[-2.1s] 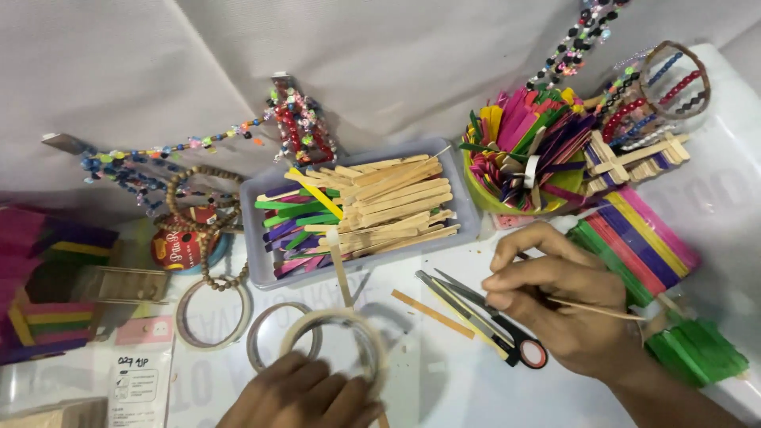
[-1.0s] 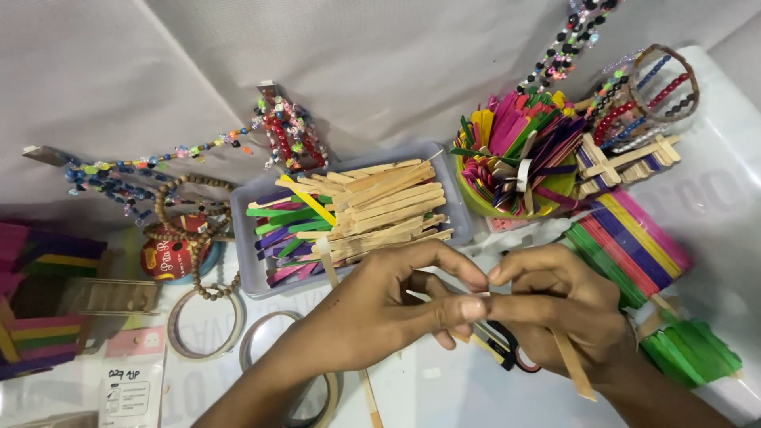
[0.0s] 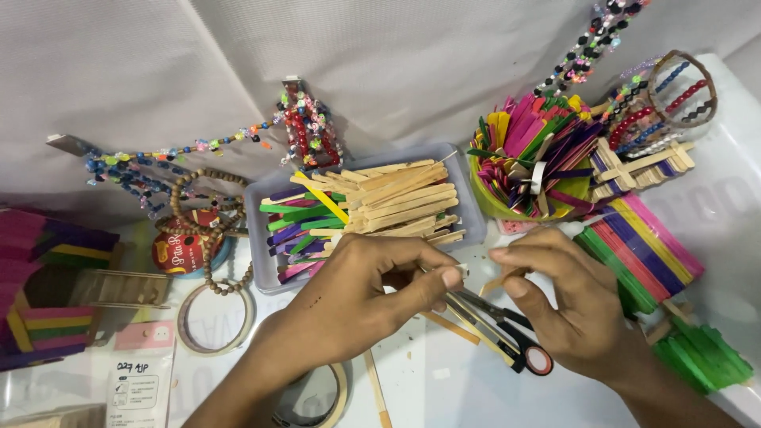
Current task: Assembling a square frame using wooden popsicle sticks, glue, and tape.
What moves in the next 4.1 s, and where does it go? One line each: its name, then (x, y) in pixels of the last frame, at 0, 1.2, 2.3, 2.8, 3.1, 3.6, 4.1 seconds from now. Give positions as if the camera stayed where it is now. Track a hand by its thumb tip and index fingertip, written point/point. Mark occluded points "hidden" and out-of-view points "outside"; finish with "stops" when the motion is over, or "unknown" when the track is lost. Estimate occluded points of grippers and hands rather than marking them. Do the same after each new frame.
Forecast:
single plain popsicle stick: (505, 278) (491, 295) (488, 293) (492, 286) (483, 285) (499, 277) (513, 271)
small piece of masking tape: (461, 272) (463, 296) (464, 294) (464, 282) (485, 270) (518, 251) (550, 234)
left hand: (461, 276)/(461, 291) (461, 294)/(456, 322) (462, 295)/(459, 319) (463, 289)/(465, 291) (466, 291)/(460, 289) (466, 317)/(448, 285) (340, 275)/(314, 265)
right hand: (513, 282)/(501, 254) (496, 294)/(486, 281) (486, 292)/(483, 277) (490, 283)/(490, 273) (479, 286)/(472, 275) (485, 282)/(485, 277) (522, 277)/(527, 244)

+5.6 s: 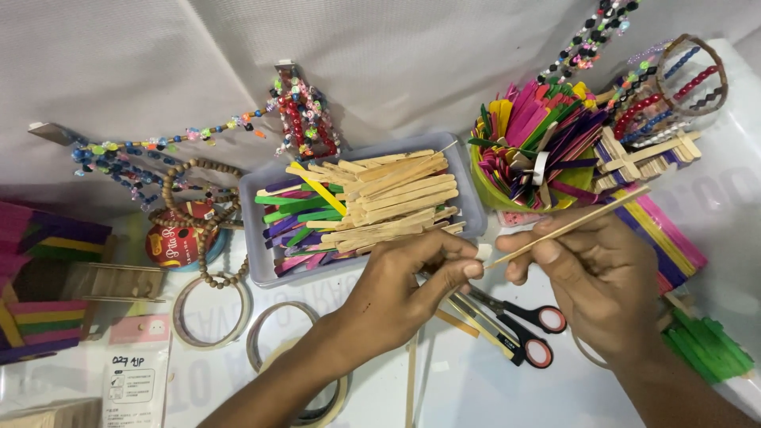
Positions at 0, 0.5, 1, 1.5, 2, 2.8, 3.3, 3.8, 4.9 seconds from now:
small piece of masking tape: (643, 189) (644, 195) (632, 161) (633, 163) (634, 164) (640, 167) (635, 165) (644, 168) (637, 170)
left hand: (476, 270)/(474, 261) (478, 280)/(487, 263) (480, 282)/(490, 265) (481, 282)/(492, 266) (480, 279)/(488, 265) (482, 280)/(492, 273) stops
right hand: (541, 247)/(537, 234) (540, 236)/(528, 233) (531, 235)/(535, 232) (533, 236)/(536, 231) (531, 236)/(535, 233) (533, 236)/(540, 232) (532, 236)/(538, 233) (536, 236)/(542, 232) (533, 242)/(542, 236)

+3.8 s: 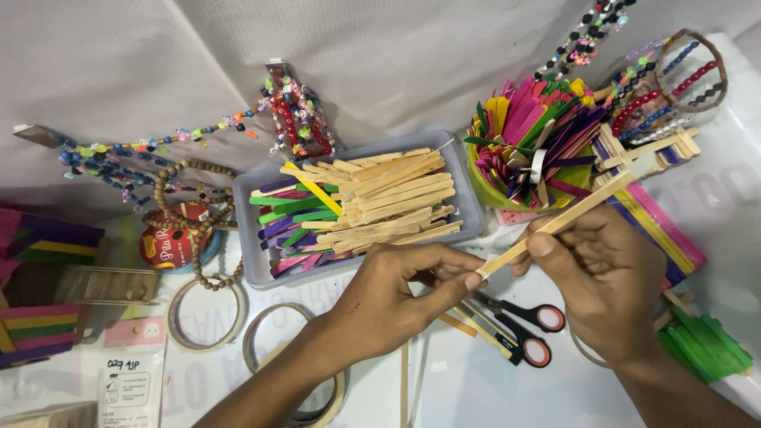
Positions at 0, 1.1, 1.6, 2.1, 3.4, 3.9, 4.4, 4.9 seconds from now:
single plain popsicle stick: (555, 224) (554, 225) (557, 226) (553, 232) (474, 200) (451, 187) (442, 189) (426, 190)
taped chain of popsicle sticks: (404, 359) (403, 362) (404, 364) (400, 368) (387, 348) (389, 348) (440, 331) (470, 306)
small piece of masking tape: (642, 165) (636, 168) (639, 171) (629, 182) (535, 168) (502, 154) (495, 156) (459, 159)
left hand: (477, 281)/(486, 273) (478, 285)/(490, 274) (480, 285)/(488, 280) (480, 283)/(481, 275) (421, 234)/(429, 218) (401, 225)/(407, 211) (394, 223)/(412, 199) (382, 244)/(418, 187)
right hand: (534, 235)/(539, 231) (531, 241)/(540, 234) (528, 243)/(541, 237) (519, 254)/(521, 239) (452, 351)/(393, 369) (426, 381)/(404, 399) (517, 329)/(478, 324) (525, 268)/(512, 218)

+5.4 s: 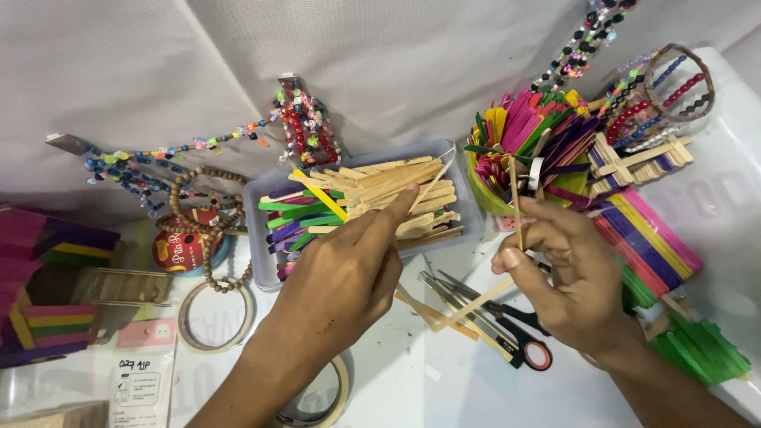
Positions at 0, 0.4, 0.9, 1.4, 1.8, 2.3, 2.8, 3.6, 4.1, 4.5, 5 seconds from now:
single plain popsicle stick: (426, 194) hidden hidden hidden hidden hidden hidden (410, 244) stops
taped chain of popsicle sticks: (472, 306) (475, 315) (480, 323) (477, 322) (478, 326) (476, 328) (535, 339) (537, 348) (540, 349) stops
small piece of masking tape: (448, 159) (442, 177) (435, 198) (428, 218) (427, 219) (426, 222) (427, 222) (432, 218) stops
left hand: (387, 250)/(412, 187) (380, 265)/(418, 175) (386, 275)/(428, 183) (391, 268)/(424, 199) (392, 265)/(423, 197) (392, 268)/(422, 199) (391, 268)/(423, 200) (415, 254)/(403, 235) (414, 249)/(424, 208) stops
right hand: (510, 256)/(523, 203) (494, 259)/(496, 225) (485, 262)/(478, 235) (486, 263)/(479, 236) (484, 265)/(476, 235) (483, 267)/(474, 238) (484, 267)/(476, 240) (488, 270)/(481, 240) stops

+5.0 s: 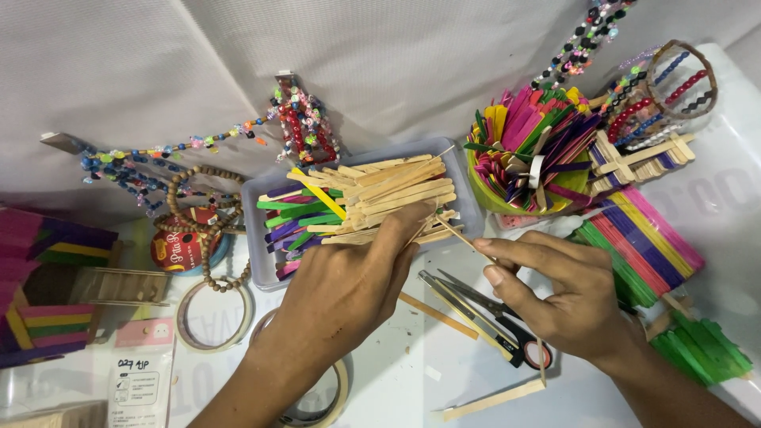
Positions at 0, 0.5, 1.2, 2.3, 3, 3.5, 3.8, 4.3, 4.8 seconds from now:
single plain popsicle stick: (410, 241) (410, 241) hidden (423, 321) (344, 263) (284, 219) (246, 191) (286, 266) (347, 246)
taped chain of popsicle sticks: (541, 352) (541, 352) (538, 352) (530, 354) (539, 300) (531, 267) (445, 234) (456, 238) (457, 241)
left hand: (411, 244)/(422, 204) (410, 247)/(422, 205) (410, 246)/(431, 206) (415, 258)/(436, 258) (400, 248)/(416, 251) (333, 204)/(337, 199) (266, 172)/(272, 159) (285, 179)/(285, 167) (303, 244)/(331, 194)
right hand: (491, 269)/(483, 239) (489, 270)/(481, 240) (488, 267)/(479, 240) (486, 280)/(474, 258) (479, 291)/(475, 240) (497, 304)/(513, 235) (520, 324)/(459, 325) (483, 315)/(467, 295) (502, 284)/(482, 255)

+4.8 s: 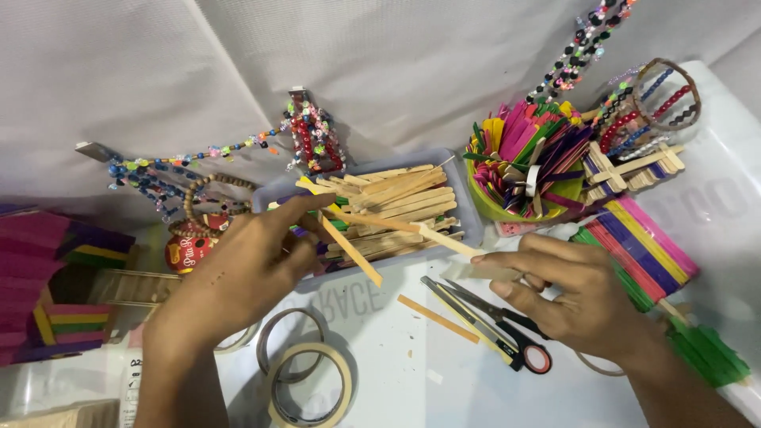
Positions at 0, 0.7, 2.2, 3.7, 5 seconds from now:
single plain popsicle stick: (351, 250) (397, 317) (381, 326) hidden hidden
taped chain of popsicle sticks: (454, 245) (465, 283) (469, 280) (471, 274) (475, 274)
left hand: (309, 247)/(337, 201) (358, 285)/(376, 259) (382, 345)/(384, 344) (425, 326)/(420, 326) (435, 345)/(429, 337)
right hand: (497, 286)/(478, 259) (459, 360)/(449, 338) (458, 350)/(440, 355) (448, 344)/(443, 338) (445, 346)/(446, 342)

